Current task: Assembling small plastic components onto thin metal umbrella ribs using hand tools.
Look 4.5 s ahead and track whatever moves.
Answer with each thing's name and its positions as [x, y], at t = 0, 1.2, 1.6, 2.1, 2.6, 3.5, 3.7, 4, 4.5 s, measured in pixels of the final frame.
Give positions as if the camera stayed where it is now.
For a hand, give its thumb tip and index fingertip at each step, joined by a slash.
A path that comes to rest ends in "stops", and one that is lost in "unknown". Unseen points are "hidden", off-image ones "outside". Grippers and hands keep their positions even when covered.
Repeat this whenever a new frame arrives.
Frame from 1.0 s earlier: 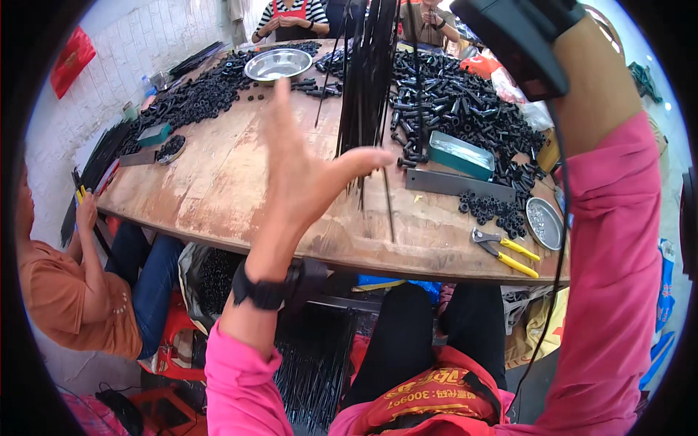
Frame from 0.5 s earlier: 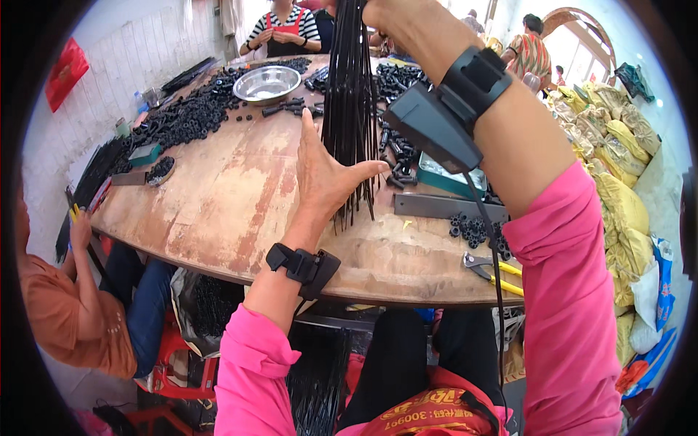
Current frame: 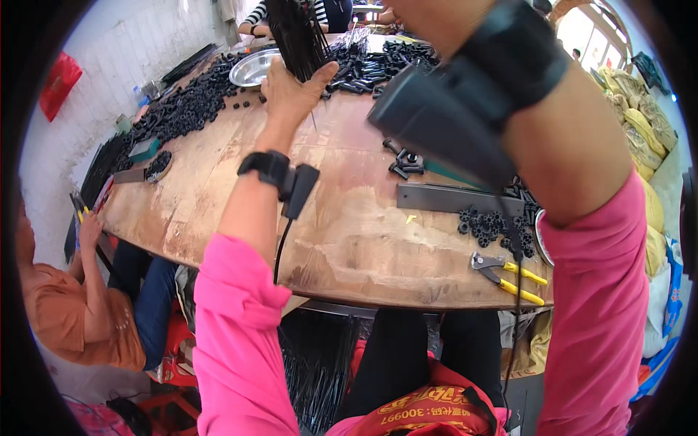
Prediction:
large bundle of black umbrella ribs: [297, 35] [326, 268] [326, 261] [325, 266] [286, 242] stops
small bunch of black umbrella ribs: hidden hidden hidden hidden [499, 158] [474, 118] [479, 234] [490, 353] [463, 351]
left hand: [325, 88]/[286, 68] [330, 332]/[347, 325] [305, 332]/[316, 323] [351, 227]/[356, 210] [330, 245]/[328, 212] [319, 292]/[319, 280] [409, 334]/[419, 307] [499, 407]/[495, 352] [459, 336]/[465, 334]

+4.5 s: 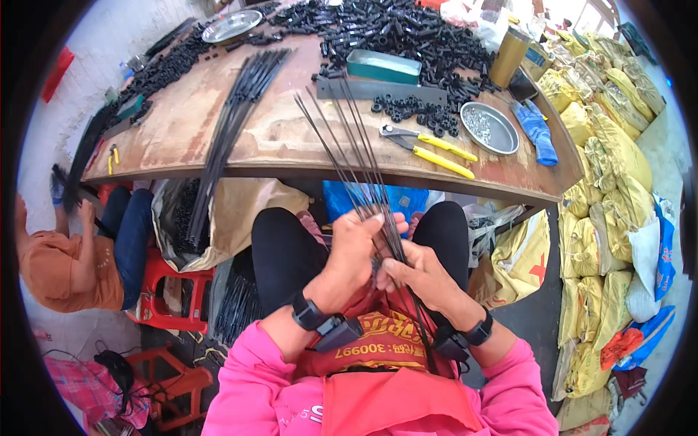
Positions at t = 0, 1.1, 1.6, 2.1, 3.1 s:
small bunch of black umbrella ribs: [387, 229] [411, 208] [389, 200] [393, 201] [382, 202]
left hand: [382, 213]/[389, 212] [307, 134]/[291, 142] [240, 108]/[234, 111] [204, 19]/[222, 17] [377, 172]/[393, 187]
right hand: [387, 267]/[378, 263] [396, 236]/[398, 243] [385, 236]/[386, 246] [383, 239]/[384, 250] [383, 210]/[371, 214]

